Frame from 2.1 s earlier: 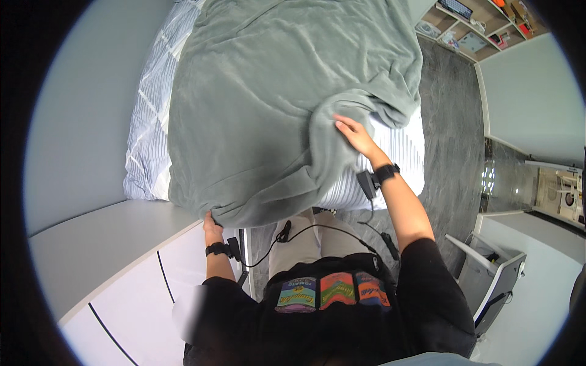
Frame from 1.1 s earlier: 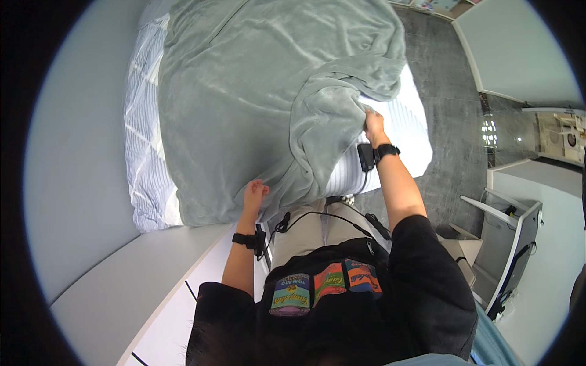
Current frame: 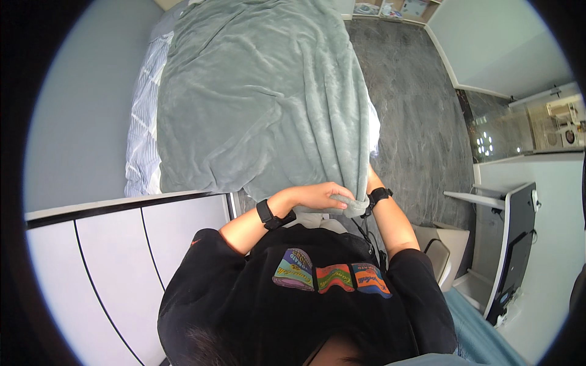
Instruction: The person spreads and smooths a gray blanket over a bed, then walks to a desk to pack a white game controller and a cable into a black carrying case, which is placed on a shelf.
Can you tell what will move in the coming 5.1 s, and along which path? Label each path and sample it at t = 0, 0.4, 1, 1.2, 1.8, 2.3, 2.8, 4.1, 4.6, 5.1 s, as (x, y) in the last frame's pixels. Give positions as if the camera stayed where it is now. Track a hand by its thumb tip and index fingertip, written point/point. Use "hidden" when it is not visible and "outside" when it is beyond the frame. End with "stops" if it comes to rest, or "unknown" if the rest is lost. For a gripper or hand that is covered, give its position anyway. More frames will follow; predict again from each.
gray fleece blanket: (261, 101) (270, 85) (302, 89) (297, 83) (272, 59) (302, 42) (292, 48) outside (266, 9) (266, 26)
left hand: (344, 207)/(353, 202) (328, 160)/(326, 149) (358, 165)/(352, 162) (352, 166)/(348, 162) (311, 165)/(313, 160) (375, 150)/(365, 143) (372, 139)/(367, 143) (325, 9)/(322, 13) (299, 1)/(296, 5) (340, 14)/(338, 18)
right hand: (359, 145)/(345, 146) (411, 136)/(407, 131) (431, 138)/(429, 133) (422, 140)/(419, 140) (378, 112)/(370, 112) (394, 95)/(383, 98) (410, 37)/(405, 40) outside outside outside

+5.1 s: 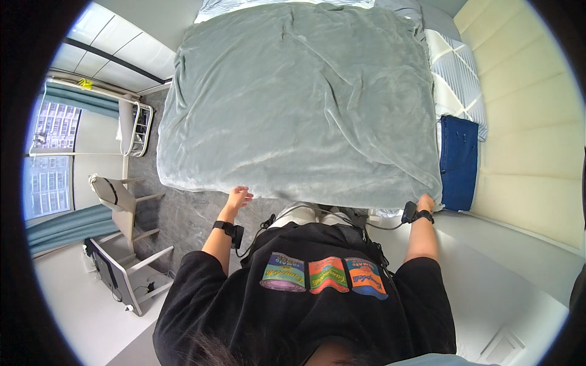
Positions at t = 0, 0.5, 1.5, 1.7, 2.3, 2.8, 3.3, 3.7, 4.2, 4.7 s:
gray fleece blanket: (298, 105) (306, 110) (301, 123) (307, 120) (299, 133) (275, 150) (259, 125) (239, 138) (239, 118) (221, 100)
left hand: (246, 190)/(248, 188) (258, 198)/(260, 195) (277, 204)/(280, 206) (292, 186)/(296, 188) (262, 201)/(265, 200) (266, 242)/(266, 244) (217, 256)/(220, 256) (192, 264)/(195, 263) (177, 247)/(181, 247) (161, 229)/(165, 230)
right hand: (422, 199)/(424, 202) (390, 171)/(394, 163) (416, 156)/(418, 157) (479, 160)/(486, 152) (484, 173)/(482, 171) (484, 170)/(487, 173) (460, 183)/(460, 183) (470, 195)/(471, 190) (400, 128)/(404, 129) (324, 57)/(349, 54)

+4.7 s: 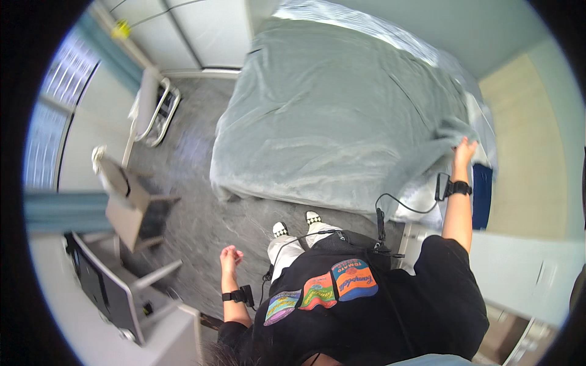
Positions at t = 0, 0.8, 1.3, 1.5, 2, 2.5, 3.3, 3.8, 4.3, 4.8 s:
gray fleece blanket: (334, 119) (386, 121) (415, 138) (400, 128) (425, 134) (405, 133) (399, 129) (399, 134) (393, 144) (392, 149)
left hand: (231, 245)/(234, 246) (307, 170)/(304, 173) (354, 166)/(351, 167) (344, 162)/(342, 163) (332, 160)/(328, 163) (345, 159)/(338, 161) (350, 167)/(345, 170) (367, 202)/(361, 205) (369, 200)/(366, 202) (367, 213)/(365, 214)
right hand: (463, 137)/(470, 138) (507, 207)/(512, 208) (514, 229)/(523, 225) (496, 226)/(500, 220) (508, 216)/(516, 209) (487, 243)/(495, 235) (456, 195)/(455, 197) (440, 186)/(439, 183) (486, 190)/(486, 189) (457, 205)/(458, 199)

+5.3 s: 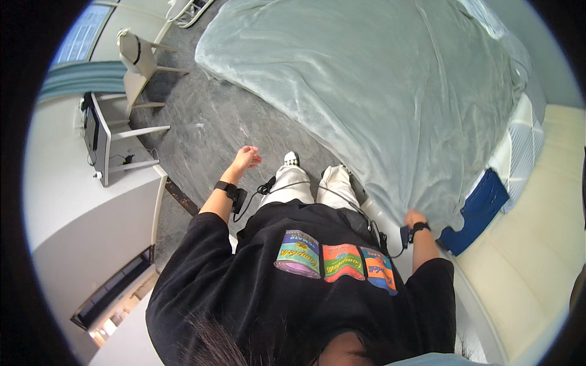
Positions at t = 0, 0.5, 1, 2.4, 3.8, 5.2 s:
gray fleece blanket: (385, 91) (365, 41) (365, 41) (365, 41) (365, 41) hidden
left hand: (254, 149)/(257, 149) (219, 149)/(222, 149) (182, 174)/(186, 173) (133, 116)/(135, 116) (130, 49)/(129, 55) (129, 36)/(130, 37)
right hand: (408, 218)/(411, 216) (387, 149)/(386, 145) (318, 79)/(319, 78) (238, 37)/(243, 40) outside outside

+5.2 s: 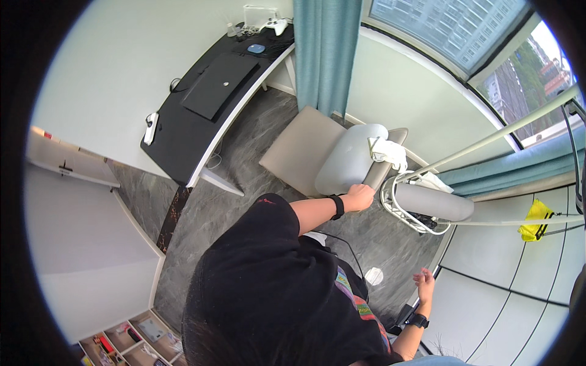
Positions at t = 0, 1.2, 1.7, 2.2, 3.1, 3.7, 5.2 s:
thin black cable: hidden hidden hidden (274, 49) (274, 49) (267, 40) (211, 13)
left hand: (371, 198)/(367, 197) (173, 208)/(177, 208) (167, 201)/(170, 201) (167, 140)/(171, 138) (202, 74)/(206, 72) (205, 96)/(208, 95) (200, 101)/(204, 100)
right hand: (421, 274)/(421, 268) (262, 183)/(258, 177) (228, 158)/(226, 154) (251, 108)/(248, 105) (285, 74)/(282, 73) (287, 41)/(293, 40) (279, 35)/(284, 22)

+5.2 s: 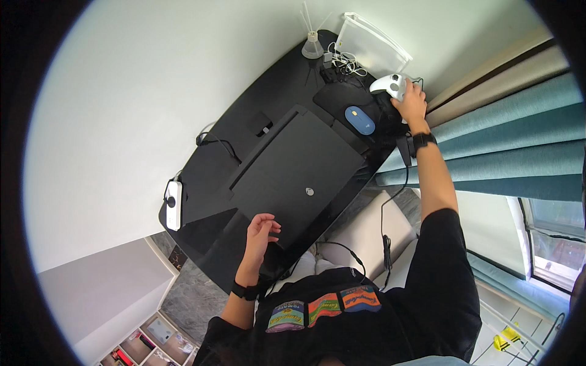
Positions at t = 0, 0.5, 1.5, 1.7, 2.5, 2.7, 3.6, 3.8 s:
white game controller: (391, 86) (376, 123) (279, 298) (261, 305) (252, 263) (251, 259) (266, 272) (272, 293)
black carrying case: (392, 101) (392, 101) (392, 101) (392, 101) (404, 99) (409, 100) (371, 259) (343, 288)
thin black cable: (389, 131) (389, 131) (326, 209) (318, 208) (309, 206) stops
left hand: (269, 220)/(273, 217) (281, 221)/(283, 212) (268, 302)/(259, 281) (249, 312)/(237, 289) (241, 269)/(230, 256) (242, 266)/(231, 253) (254, 270)/(253, 260) (262, 289)/(258, 277)
right hand: (397, 100)/(410, 81) (392, 141)/(400, 106) (361, 193)/(362, 186) (367, 178)/(364, 178) (417, 107)/(410, 113) (425, 104)/(416, 109) (409, 237)/(394, 228) (375, 256)/(367, 250)

